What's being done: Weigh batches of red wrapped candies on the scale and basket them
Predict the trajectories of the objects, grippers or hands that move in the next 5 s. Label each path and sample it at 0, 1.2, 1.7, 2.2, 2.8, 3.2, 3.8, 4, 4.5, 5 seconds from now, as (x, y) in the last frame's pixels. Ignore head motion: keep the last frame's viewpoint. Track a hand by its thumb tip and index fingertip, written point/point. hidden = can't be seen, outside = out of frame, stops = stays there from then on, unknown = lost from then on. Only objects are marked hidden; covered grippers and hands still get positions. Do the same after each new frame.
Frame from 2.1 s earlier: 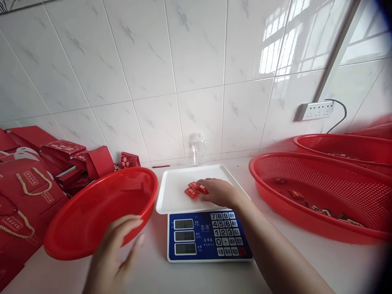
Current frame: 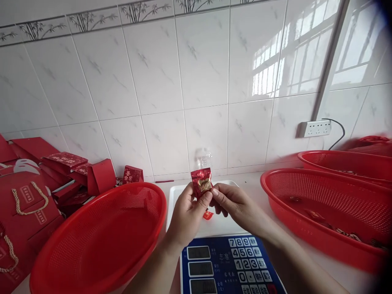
dark red and gold foil candy: (202, 183) (217, 205) (214, 192) (217, 198) (218, 200) (211, 192) (220, 215) (216, 209) (202, 196) (208, 200)
orange-red wrapped candy: hidden hidden hidden hidden hidden hidden (221, 195) (225, 201) (220, 186) (207, 190)
left hand: (211, 190)/(213, 189) (207, 189)/(209, 210) (211, 194)/(219, 206) (216, 205)/(225, 211) (211, 194)/(216, 205) (204, 185)/(205, 195) (213, 208)/(211, 218) (210, 203)/(206, 213) (199, 188)/(198, 185) (207, 190)/(207, 194)
right hand: (210, 188)/(213, 205) (218, 187)/(222, 211) (216, 193)/(214, 212) (223, 202)/(218, 218) (217, 185)/(228, 205) (221, 178)/(224, 196) (224, 202)/(219, 205) (229, 207)/(223, 207) (226, 185)/(218, 181) (213, 194)/(208, 188)

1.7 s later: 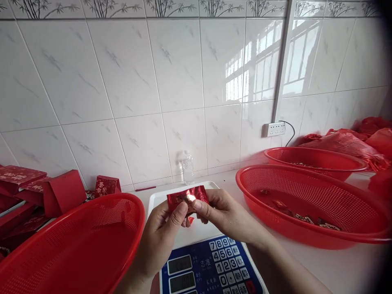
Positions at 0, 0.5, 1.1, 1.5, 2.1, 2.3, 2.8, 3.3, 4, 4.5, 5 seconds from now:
dark red and gold foil candy: (188, 199) (190, 206) (193, 207) (187, 199) (199, 220) (195, 215) (181, 203) (185, 207) (191, 213) (189, 222) (185, 216)
orange-red wrapped candy: hidden hidden hidden hidden (201, 198) (204, 204) (197, 190) (184, 196) (193, 196) (193, 200) (184, 195)
left hand: (185, 202)/(194, 213) (190, 214)/(199, 219) (185, 202)/(192, 213) (179, 193)/(182, 202) (192, 213)/(190, 225) (189, 209)/(186, 220) (177, 195)/(176, 192) (184, 197)/(184, 201) (186, 197)/(190, 204) (187, 200)/(187, 212) (182, 195)/(184, 206)
right hand: (189, 201)/(189, 221) (194, 212)/(191, 228) (191, 191)/(204, 210) (196, 183)/(201, 200) (204, 205)/(199, 208) (208, 210)/(203, 211) (203, 189)/(195, 185) (189, 200)/(185, 194) (185, 199)/(195, 203) (182, 204)/(192, 220) (186, 195)/(188, 211)

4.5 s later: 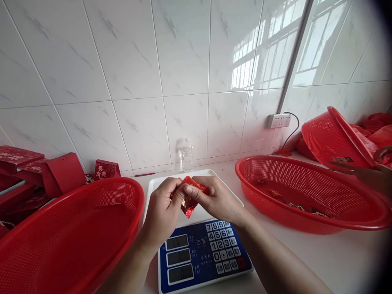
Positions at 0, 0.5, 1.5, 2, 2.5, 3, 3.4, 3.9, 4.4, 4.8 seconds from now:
dark red and gold foil candy: (187, 204) (183, 199) (186, 209) (185, 209) (187, 208) (186, 201) (183, 200) (180, 197) (195, 181) (198, 198)
orange-red wrapped candy: (193, 184) (184, 179) (191, 187) (191, 185) (188, 184) (182, 183) (181, 182) (174, 183) (164, 175) (182, 181)
left hand: (187, 184)/(185, 195) (182, 179)/(183, 190) (181, 181)/(186, 201) (181, 181)/(181, 200) (181, 181)/(183, 200) (183, 181)/(184, 190) (181, 179)/(182, 191) (179, 179)/(179, 186) (167, 171)/(169, 174) (182, 178)/(186, 178)
right hand: (182, 187)/(190, 202) (186, 178)/(187, 195) (180, 190)/(197, 202) (180, 190)/(194, 201) (183, 185)/(199, 199) (182, 187)/(188, 194) (183, 186)/(185, 194) (181, 192)/(187, 187) (200, 180)/(197, 177) (190, 178)/(191, 187)

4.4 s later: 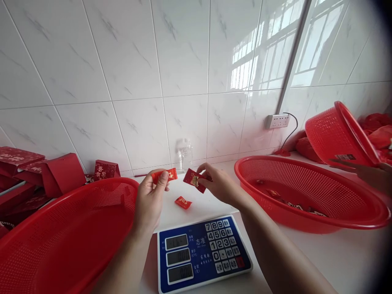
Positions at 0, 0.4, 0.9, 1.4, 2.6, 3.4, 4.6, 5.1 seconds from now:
dark red and gold foil candy: (195, 180) (198, 197) (198, 197) (198, 197) (198, 197) (198, 197) hidden hidden
orange-red wrapped candy: (165, 175) (182, 180) (191, 186) (196, 188) (197, 190) (189, 184) (188, 199) (191, 196)
left hand: (168, 171)/(170, 174) (183, 178)/(186, 178) (185, 182)/(192, 182) (186, 188)/(190, 170) (188, 193)/(189, 167) (188, 187)/(191, 182) (187, 200)/(186, 214) (198, 198)/(195, 211)
right hand: (200, 180)/(197, 177) (190, 178)/(191, 187) (182, 189)/(188, 208) (187, 186)/(197, 206) (188, 185)/(194, 207) (194, 186)/(198, 191) (189, 201)/(195, 206) (193, 191)/(197, 202)

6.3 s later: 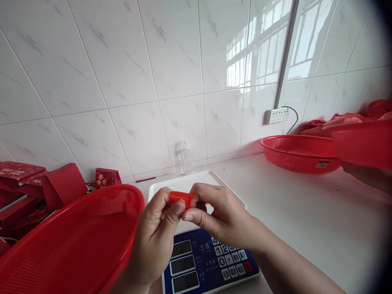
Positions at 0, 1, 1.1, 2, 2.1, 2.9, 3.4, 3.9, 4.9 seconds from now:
orange-red wrapped candy: (181, 199) (200, 196) (200, 195) (196, 201) (195, 200) (193, 197) (201, 201) (186, 200) (195, 198)
left hand: (182, 199)/(189, 211) (187, 202)/(185, 184) (185, 201)/(183, 182) (184, 199)/(177, 179) (183, 198)/(177, 179) (188, 200)/(188, 219) (187, 201)/(190, 222) (178, 196)/(183, 217) (179, 193)/(185, 219)
right hand: (179, 217)/(194, 217) (187, 208)/(195, 223) (185, 205)/(192, 222) (180, 204)/(191, 221) (182, 205)/(188, 221) (187, 203)/(189, 222) (183, 197)/(190, 225) (194, 186)/(196, 216) (184, 196)/(192, 221)

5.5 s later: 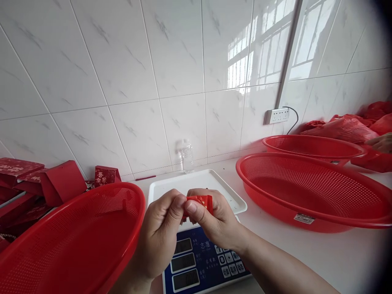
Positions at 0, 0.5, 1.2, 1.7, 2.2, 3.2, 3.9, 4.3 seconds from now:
orange-red wrapped candy: (198, 203) (186, 199) (188, 195) (196, 198) (180, 193) (188, 195) (190, 191) (191, 193)
left hand: (183, 194)/(185, 221) (191, 200)/(195, 215) (187, 196)/(188, 194) (186, 198)/(178, 182) (178, 195)/(168, 177) (183, 197)/(177, 181) (184, 194)/(180, 182) (201, 202)/(205, 207)
right hand: (184, 203)/(195, 226) (193, 193)/(194, 217) (192, 196)/(190, 197) (184, 207)/(178, 185) (187, 199)/(186, 200) (182, 204)/(195, 212) (191, 190)/(190, 213) (191, 188)/(196, 217)

